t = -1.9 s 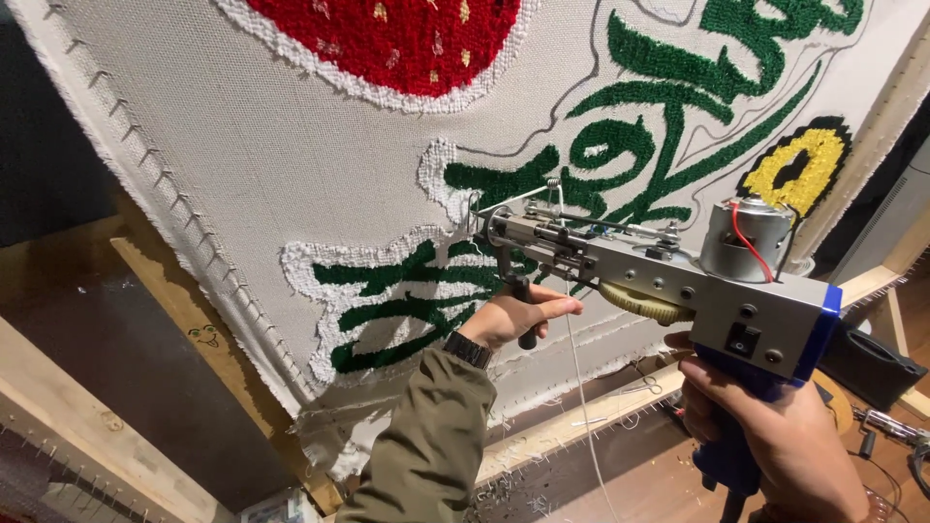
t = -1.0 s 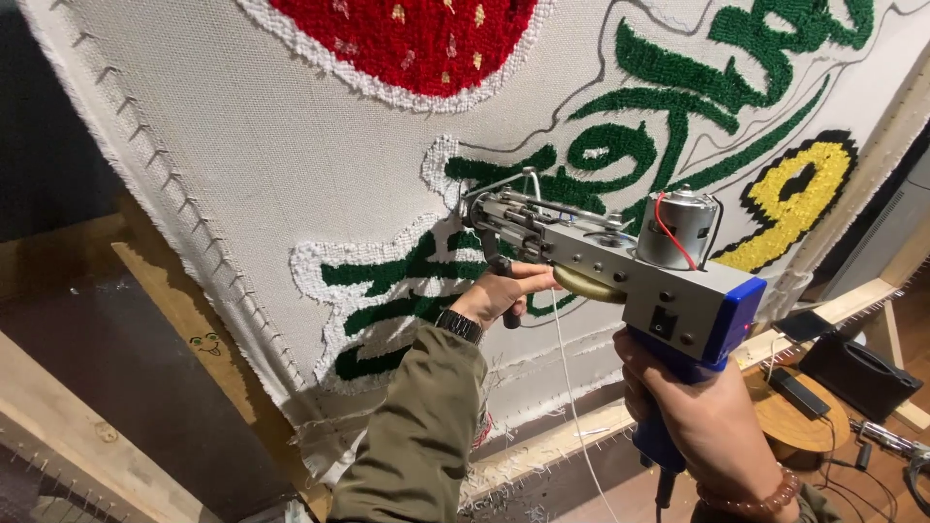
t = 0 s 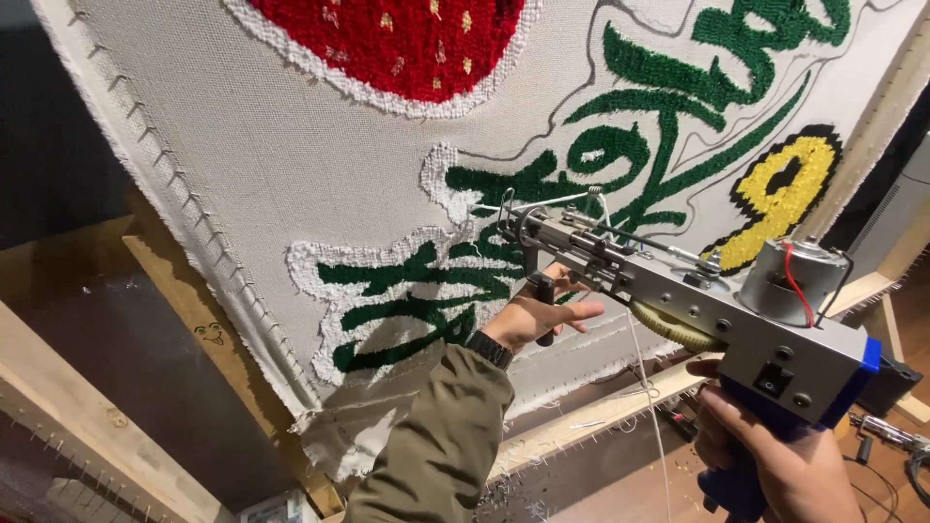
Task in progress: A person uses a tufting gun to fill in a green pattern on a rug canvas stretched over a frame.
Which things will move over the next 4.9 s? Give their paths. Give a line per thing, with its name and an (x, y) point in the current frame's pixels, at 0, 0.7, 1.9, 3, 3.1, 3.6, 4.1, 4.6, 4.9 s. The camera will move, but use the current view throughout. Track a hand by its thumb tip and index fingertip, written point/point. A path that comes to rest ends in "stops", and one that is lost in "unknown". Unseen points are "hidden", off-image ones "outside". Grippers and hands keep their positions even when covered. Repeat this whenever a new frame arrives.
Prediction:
silver and blue tufting gun: (697, 312) (779, 363) (739, 376) (737, 382) (735, 381) (721, 379) (712, 389) stops
white yarn strand: (647, 385) (660, 413) (638, 418) (635, 428) (634, 430) (616, 443) (597, 457) (596, 463) (582, 464)
left hand: (599, 306)/(586, 285) (623, 366)/(591, 353) (490, 239)/(482, 231) (502, 286)/(498, 285) (511, 306)/(504, 297) (599, 398)/(591, 353) (602, 396)/(594, 399) (606, 397)/(599, 407) (602, 404)/(590, 415)
right hand: (705, 394)/(729, 404) (780, 447)/(776, 450) (748, 459)/(768, 471) (745, 467)/(752, 472) (747, 468)/(766, 484) (747, 472)/(741, 475) (744, 478)/(734, 478) (742, 479)/(729, 470) (743, 478)/(736, 475)

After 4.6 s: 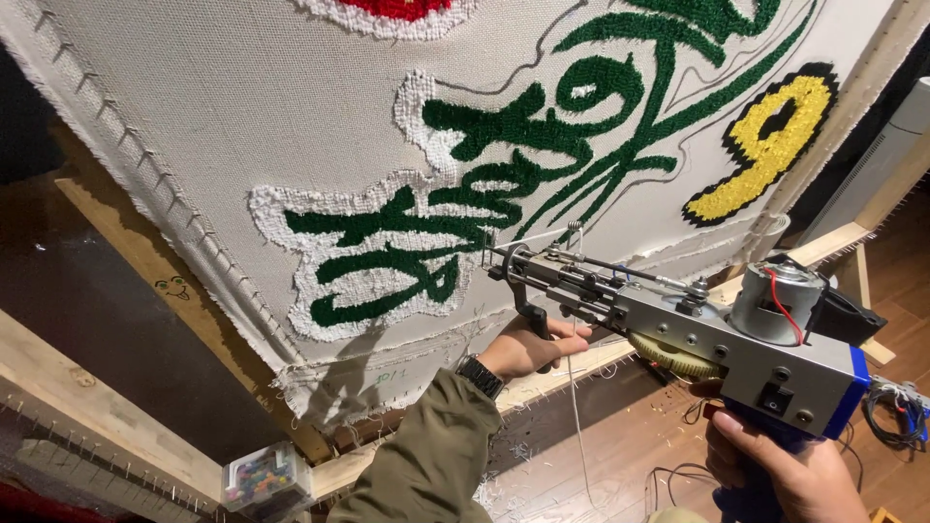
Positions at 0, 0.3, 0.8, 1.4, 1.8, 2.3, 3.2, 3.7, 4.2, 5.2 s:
silver and blue tufting gun: (695, 334) (693, 335) (696, 338) (693, 340) (694, 339) (661, 340) (453, 329) (464, 348) (492, 327) (583, 314)
white yarn strand: (575, 407) (562, 408) (586, 409) (571, 410) (572, 414) (567, 439) outside (690, 357) (696, 335) (500, 435)
left hand: (587, 344)/(580, 354) (583, 351)/(571, 362) (567, 345)/(582, 331) (586, 346)/(589, 356) (588, 339)/(592, 342) (568, 346)/(572, 365) (411, 351)/(439, 353) (435, 352)/(441, 392) (451, 357)/(455, 369) (497, 321)/(497, 332)
right hand: (716, 417)/(704, 409) (717, 416)/(710, 414) (723, 419)/(729, 419) (723, 424)/(722, 419) (723, 422)/(706, 416) (846, 474)/(725, 412) outside unknown

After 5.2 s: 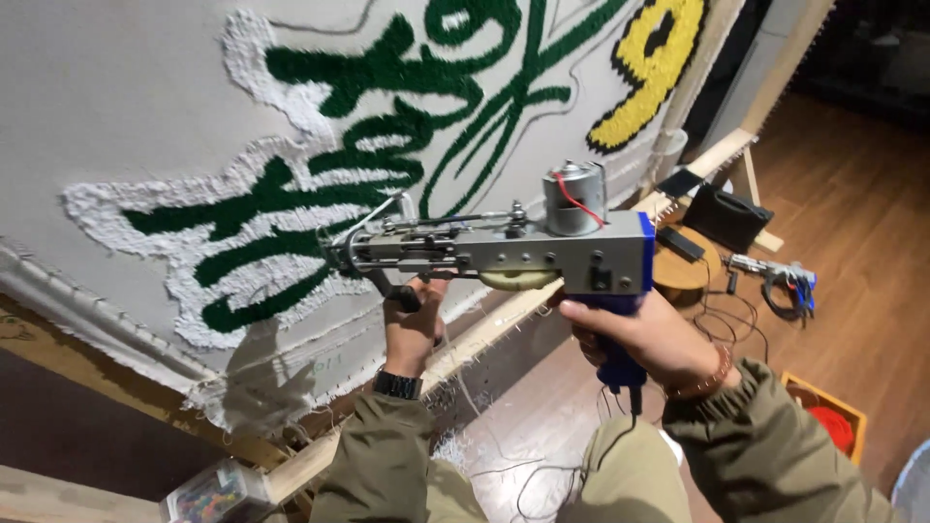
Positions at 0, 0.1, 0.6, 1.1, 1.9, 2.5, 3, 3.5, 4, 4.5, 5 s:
silver and blue tufting gun: (523, 254) (533, 244) (550, 207) (525, 198) (515, 202) (499, 195) (477, 199) (478, 192) (475, 189) (475, 177) (478, 173)
white yarn strand: (465, 389) (478, 376) (481, 332) (454, 324) (449, 317) (447, 315) (441, 304) (439, 290) (436, 286) (398, 272) (408, 274)
left hand: (441, 279)/(443, 290) (449, 264)/(442, 267) (452, 215)/(434, 200) (439, 209)/(419, 197) (434, 210)/(415, 197) (431, 205)/(425, 207) (412, 194)/(390, 190) (411, 186)/(396, 181) (382, 186)/(390, 177) (405, 172)/(377, 162) (410, 164)/(384, 158)
right hand: (563, 305)/(583, 331) (567, 303)/(587, 328) (563, 283)/(567, 287) (543, 276)/(534, 257) (542, 274)/(543, 285) (528, 275)/(517, 263) (499, 286)/(512, 248) (491, 272)/(491, 246) (485, 269)/(487, 249) (483, 257)/(469, 236) (480, 249)/(469, 232)

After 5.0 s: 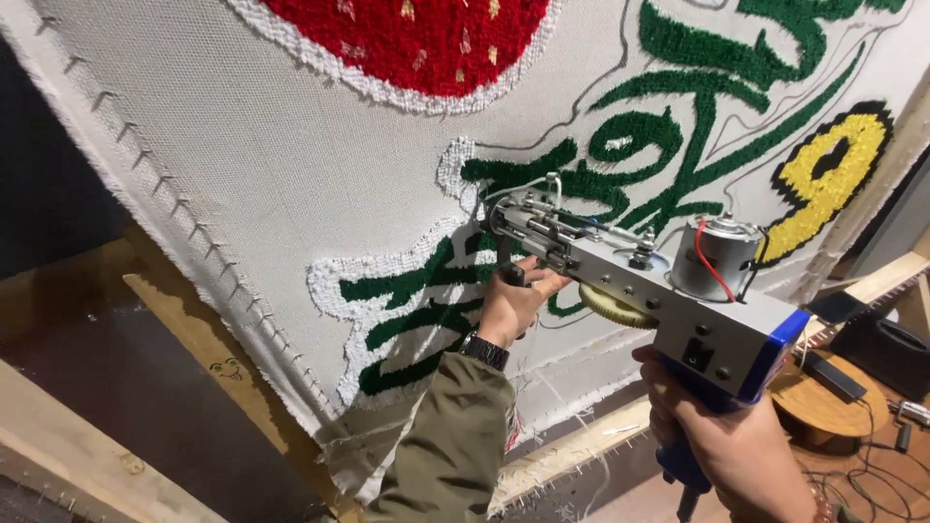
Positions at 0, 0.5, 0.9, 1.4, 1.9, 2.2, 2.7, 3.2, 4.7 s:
silver and blue tufting gun: (644, 295) (710, 323) (768, 334) (735, 349) (707, 340) (685, 328) (629, 310) (632, 301) (762, 320)
white yarn strand: (545, 378) (596, 415) (611, 423) (604, 440) (592, 440) (584, 429) (560, 413) (572, 394) (625, 412)
left hand: (567, 273)/(533, 259) (606, 312)/(608, 314) (638, 319)/(639, 324) (625, 346)/(620, 345) (608, 345)/(611, 339) (596, 332)/(596, 330) (566, 302)/(560, 306) (566, 290)/(560, 289) (633, 307)/(635, 307)
right hand: (655, 382)/(639, 359) (734, 414)/(722, 395) (797, 439)/(754, 395) (760, 440)/(732, 415) (729, 428)/(706, 407) (706, 415)/(700, 406) (654, 400)/(635, 374) (644, 385)/(631, 374) (777, 414)/(747, 392)

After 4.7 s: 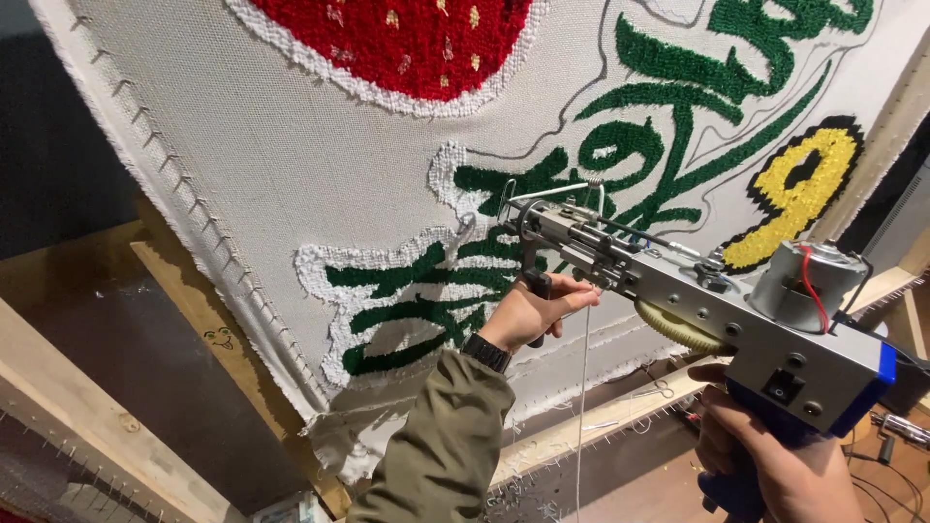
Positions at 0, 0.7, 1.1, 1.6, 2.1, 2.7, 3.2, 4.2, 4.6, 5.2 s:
silver and blue tufting gun: (705, 308) (665, 329) (658, 322) (612, 301) (597, 294) (608, 282) (634, 292) (723, 341) (733, 357) (751, 397)
white yarn strand: (583, 392) (565, 408) (564, 409) (546, 397) (546, 388) (551, 377) (559, 380) (607, 411) (605, 418) (615, 435)
left hand: (594, 295)/(598, 296) (580, 330)/(577, 333) (574, 328)/(572, 331) (554, 297)/(537, 302) (545, 285)/(539, 289) (550, 271)/(545, 271) (553, 288)/(537, 292) (622, 324)/(624, 322) (621, 340)/(620, 341) (633, 381)/(631, 359)
right hand: (710, 391)/(689, 373) (675, 412)/(669, 405) (671, 406)/(657, 392) (620, 377)/(610, 363) (605, 376)/(611, 377) (609, 357)/(606, 352) (633, 370)/(618, 347) (736, 427)/(707, 391) (735, 438)/(713, 416) (750, 463)/(758, 461)

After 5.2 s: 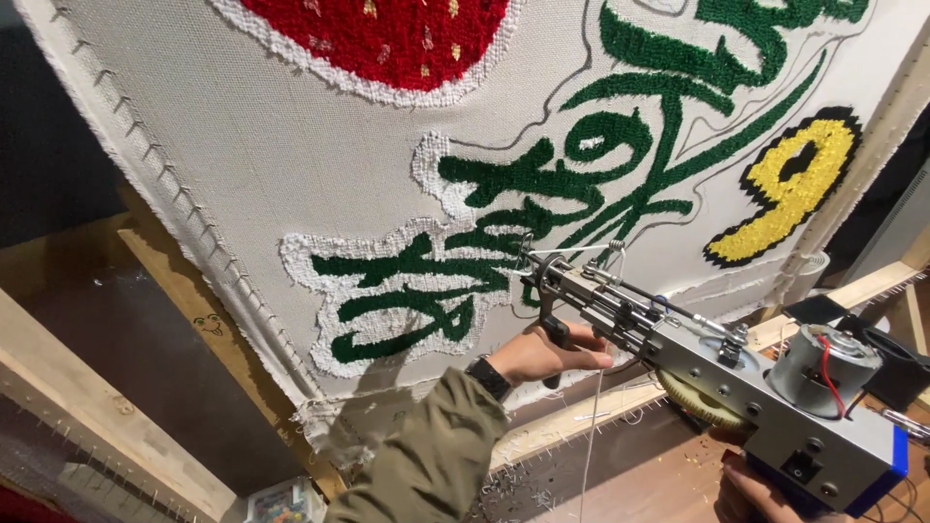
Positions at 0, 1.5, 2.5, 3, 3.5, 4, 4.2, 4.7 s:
silver and blue tufting gun: (727, 385) (732, 399) (717, 399) (669, 336) (643, 311) (622, 298) (611, 294) (587, 280)
white yarn strand: (593, 421) (601, 434) (581, 448) (564, 425) (555, 405) (551, 392) (548, 389) (537, 371)
left hand: (611, 368)/(612, 347) (574, 374)/(582, 322) (604, 380)/(600, 379) (580, 315)/(559, 334) (561, 294)/(563, 299) (547, 285)/(548, 293) (542, 281)/(546, 285) (529, 270)/(523, 273)
right hand: (724, 450)/(733, 448) (730, 477)/(708, 446) (728, 486)/(704, 456) (677, 420)/(684, 424) (650, 391)/(637, 367) (628, 376)/(618, 353) (618, 369)/(612, 347) (598, 369)/(600, 336)

